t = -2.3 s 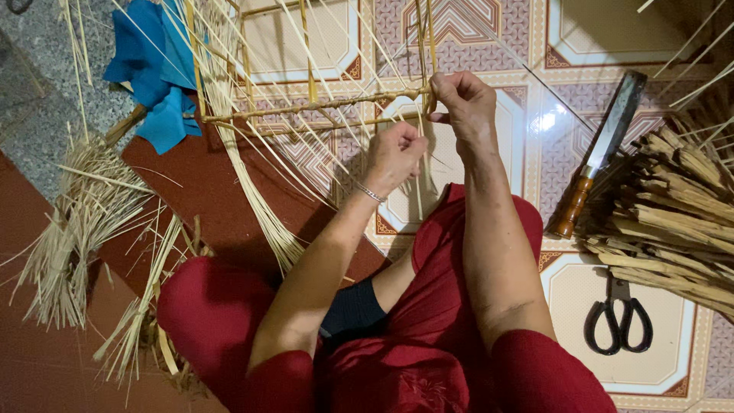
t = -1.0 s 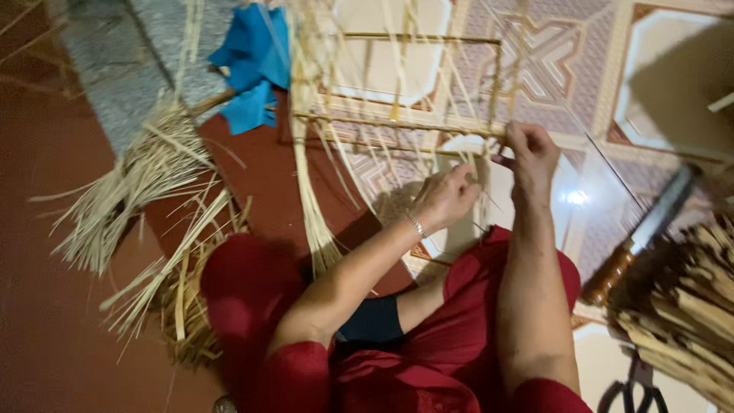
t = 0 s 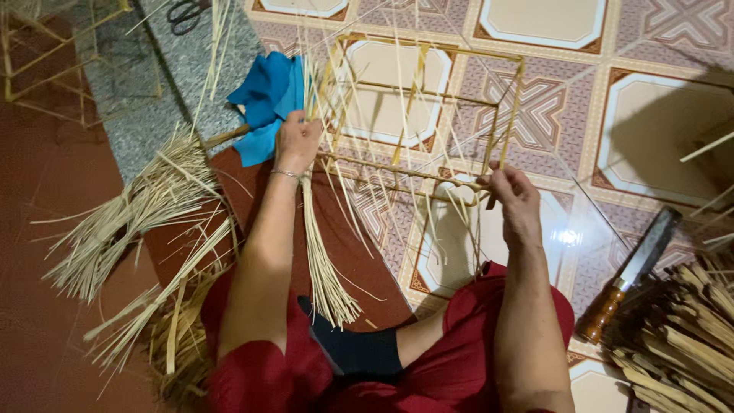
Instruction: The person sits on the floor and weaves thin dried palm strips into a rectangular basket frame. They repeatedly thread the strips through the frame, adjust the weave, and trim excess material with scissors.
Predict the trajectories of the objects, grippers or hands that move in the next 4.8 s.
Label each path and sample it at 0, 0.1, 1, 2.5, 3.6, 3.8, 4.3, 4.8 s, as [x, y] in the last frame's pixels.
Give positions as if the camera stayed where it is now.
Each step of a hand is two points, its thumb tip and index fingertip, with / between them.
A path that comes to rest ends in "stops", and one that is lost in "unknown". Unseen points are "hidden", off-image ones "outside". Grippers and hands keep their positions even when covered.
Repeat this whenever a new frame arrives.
yellow rectangular basket frame: [413, 115] [414, 118] [413, 125] [457, 113] [443, 150] [440, 153] [490, 124] [482, 126]
small bunch of thin pale strips: [401, 132] [402, 136] [397, 107] [487, 123] [476, 170] [478, 174] [517, 160] [513, 158]
long bundle of pale strips: [307, 189] [307, 189] [307, 189] [307, 189] [307, 189] [307, 189] [305, 204] [274, 167]
left hand: [318, 119]/[305, 116] [317, 121]/[311, 130] [391, 86]/[349, 63] [469, 124]/[483, 124] [374, 225]/[375, 216] [375, 242]/[371, 231] [320, 234]/[296, 228] [275, 182]/[262, 185]
right hand: [499, 173]/[492, 168] [496, 176]/[492, 166] [489, 184]/[491, 170] [480, 205]/[487, 189] [491, 177]/[484, 179] [489, 179]/[487, 189] [522, 175]/[518, 185] [530, 182]/[518, 184]

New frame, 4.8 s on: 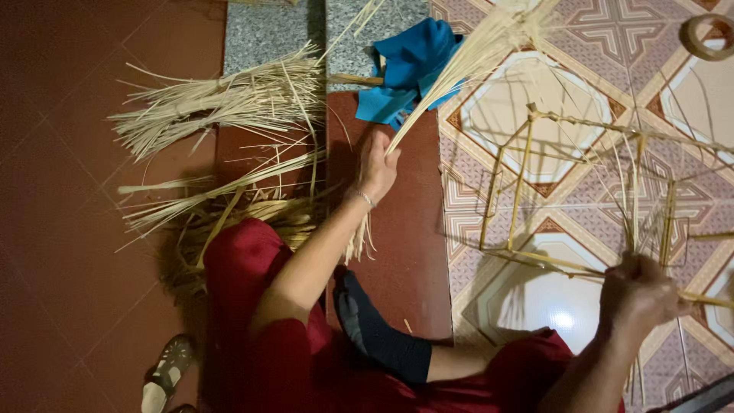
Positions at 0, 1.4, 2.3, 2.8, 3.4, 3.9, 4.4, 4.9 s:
yellow rectangular basket frame: [619, 201] [574, 183] [581, 191] [630, 199] [657, 195] [650, 196] [662, 197] [663, 193]
small bunch of thin pale strips: [634, 247] [648, 228] [658, 230] [641, 240] [631, 238] [620, 230] [629, 227] [640, 217]
single flat tan palm strip: [314, 166] [317, 159] [321, 166] [499, 160] [521, 154] [565, 175] [584, 181] [618, 168]
left hand: [396, 150]/[385, 146] [323, 138]/[322, 146] [328, 176]/[329, 174] [515, 211]/[520, 207] [620, 210]/[617, 211] [624, 230]/[612, 213] [628, 232]/[605, 210] [623, 226]/[639, 213]
right hand: [640, 277]/[625, 273] [642, 268]/[630, 266] [640, 265]/[632, 272] [635, 249]/[651, 244] [633, 246]/[642, 247] [649, 238]/[659, 239] [665, 226]/[673, 227] [654, 221]/[674, 216]

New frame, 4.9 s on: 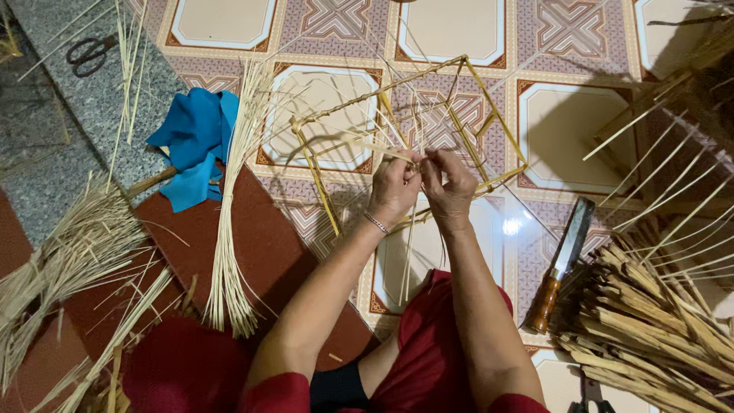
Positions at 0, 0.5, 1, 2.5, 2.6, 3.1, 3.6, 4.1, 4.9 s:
yellow rectangular basket frame: [407, 140] [414, 138] [405, 139] [405, 139] [405, 139] [405, 139] [414, 136] [417, 129] [376, 162]
small bunch of thin pale strips: [416, 161] [418, 159] [417, 162] [419, 176] [419, 177] [418, 176] [413, 185] [377, 183] [377, 183]
single flat tan palm strip: [361, 143] [356, 127] [358, 129] [379, 105] [379, 106] [388, 98] [396, 96] [411, 76] [356, 194]
left hand: [416, 172]/[416, 157] [424, 171]/[429, 161] [420, 171]/[424, 167] [418, 174]/[411, 174] [419, 174]/[413, 174] [404, 184]/[404, 185] [408, 192]/[404, 193] [402, 207]/[398, 209] [348, 185]/[348, 190]
right hand: [424, 159]/[430, 149] [424, 173]/[419, 169] [427, 180]/[425, 170] [424, 165]/[423, 169] [425, 165]/[423, 169] [443, 161]/[448, 156] [454, 157]/[454, 158] [553, 250]/[556, 242] outside/[599, 410]

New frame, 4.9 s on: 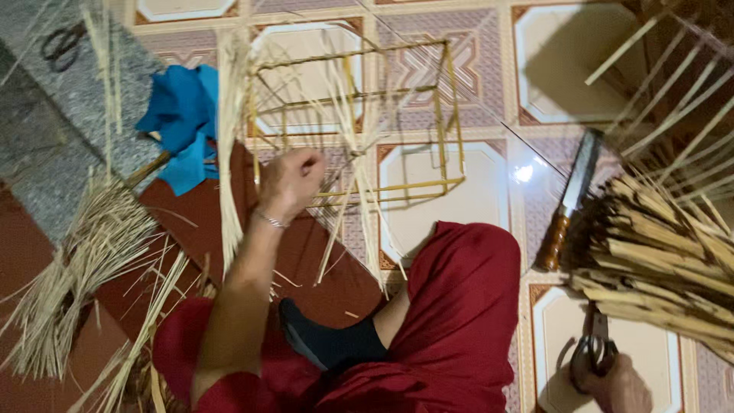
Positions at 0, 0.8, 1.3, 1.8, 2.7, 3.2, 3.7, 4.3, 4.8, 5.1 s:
single flat tan palm strip: [327, 172] [355, 132] [357, 113] [343, 100] [273, 83] [162, 148] [173, 141] stops
large black-handled scissors: [594, 338] [540, 346] [431, 233] [412, 218] [438, 202] [494, 178] [482, 178] stops
left hand: [319, 163]/[320, 168] [358, 158]/[351, 151] [351, 138]/[354, 137] [348, 135]/[342, 139] [294, 108]/[290, 101] [204, 201]/[187, 185] [286, 180]/[288, 184] [335, 172]/[339, 165] [333, 173]/[336, 168] [333, 172]/[336, 172]
right hand: [577, 368]/[609, 358] [530, 341]/[543, 323] [426, 272]/[446, 229] [418, 245]/[425, 208] [422, 206]/[438, 179] [489, 196]/[504, 182] [435, 153]/[435, 155] [346, 163]/[350, 160] [347, 157]/[354, 161] [351, 153]/[358, 158]

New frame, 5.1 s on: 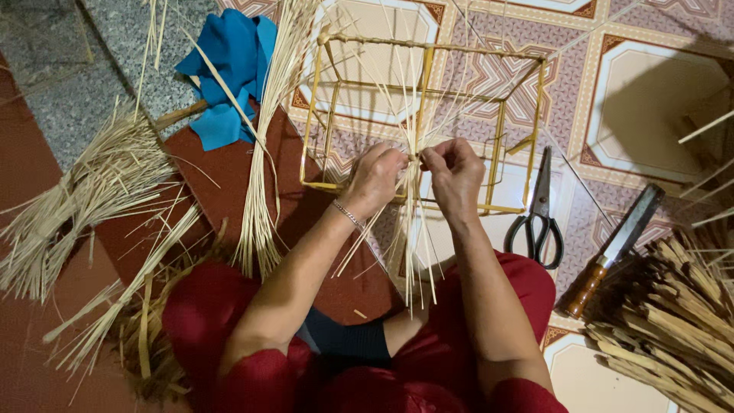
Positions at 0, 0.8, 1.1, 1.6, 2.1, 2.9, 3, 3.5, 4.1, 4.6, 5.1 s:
yellow rectangular basket frame: [422, 124] [416, 118] [397, 111] [390, 89] [391, 84] [377, 92] [383, 90] [380, 96] [394, 99] [390, 95] [383, 117]
small bunch of thin pale strips: [414, 157] [405, 147] [373, 136] [351, 100] [353, 98] [337, 94] [341, 92] [340, 99] [351, 101] [345, 95] [321, 67]
left hand: [395, 163]/[398, 164] [508, 194]/[498, 182] [468, 198]/[466, 190] [397, 198]/[398, 202] [406, 186]/[402, 188] [395, 190]/[401, 185] [395, 189]/[398, 184] [392, 196]/[396, 193] [406, 191]/[402, 185] [408, 194]/[407, 190] [379, 153]/[380, 144]
right hand: [425, 150]/[431, 156] [521, 184]/[511, 187] [484, 204]/[484, 199] [461, 191]/[458, 177] [455, 161]/[450, 163] [451, 164]/[448, 169] [451, 165]/[442, 174] [440, 178]/[438, 165] [415, 192]/[417, 189] [409, 195]/[415, 177] [461, 181]/[447, 174]

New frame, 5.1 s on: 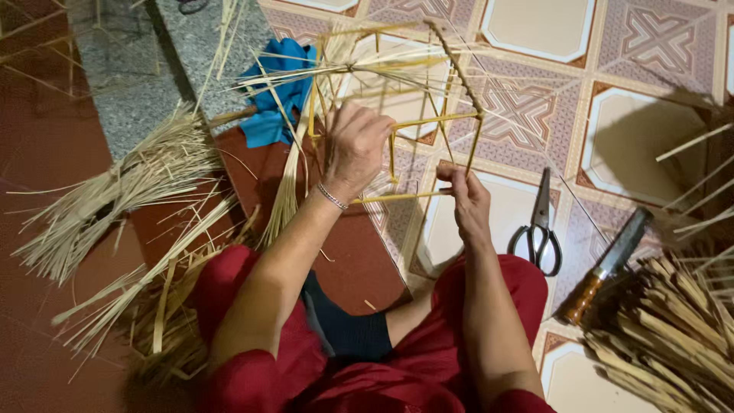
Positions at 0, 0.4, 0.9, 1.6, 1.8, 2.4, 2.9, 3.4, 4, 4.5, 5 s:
yellow rectangular basket frame: [396, 112] [388, 112] [394, 113] [386, 111] [386, 113] [385, 117] [386, 115] [382, 108] [372, 106] [380, 104] [391, 102]
small bunch of thin pale strips: [350, 68] [347, 58] [351, 62] [349, 54] [352, 54] [348, 64] [351, 57] [351, 49] [349, 46] [352, 43] [358, 40]
left hand: [393, 126]/[395, 116] [388, 165]/[383, 160] [394, 171]/[400, 176] [387, 116]/[377, 113] [382, 111]/[375, 112] [379, 124]/[374, 112] [383, 98]/[400, 81] [426, 158]/[420, 158] [418, 175]/[422, 185] [425, 183]/[426, 186] [440, 192]/[417, 185]
right hand: [458, 174]/[447, 170] [461, 172]/[446, 172] [468, 173]/[454, 172] [453, 176]/[445, 170] [450, 178]/[444, 171] [451, 181]/[446, 175] [470, 189]/[462, 168] [451, 183]/[468, 158] [454, 180]/[455, 159] [443, 181]/[438, 181] [455, 180]/[447, 186]

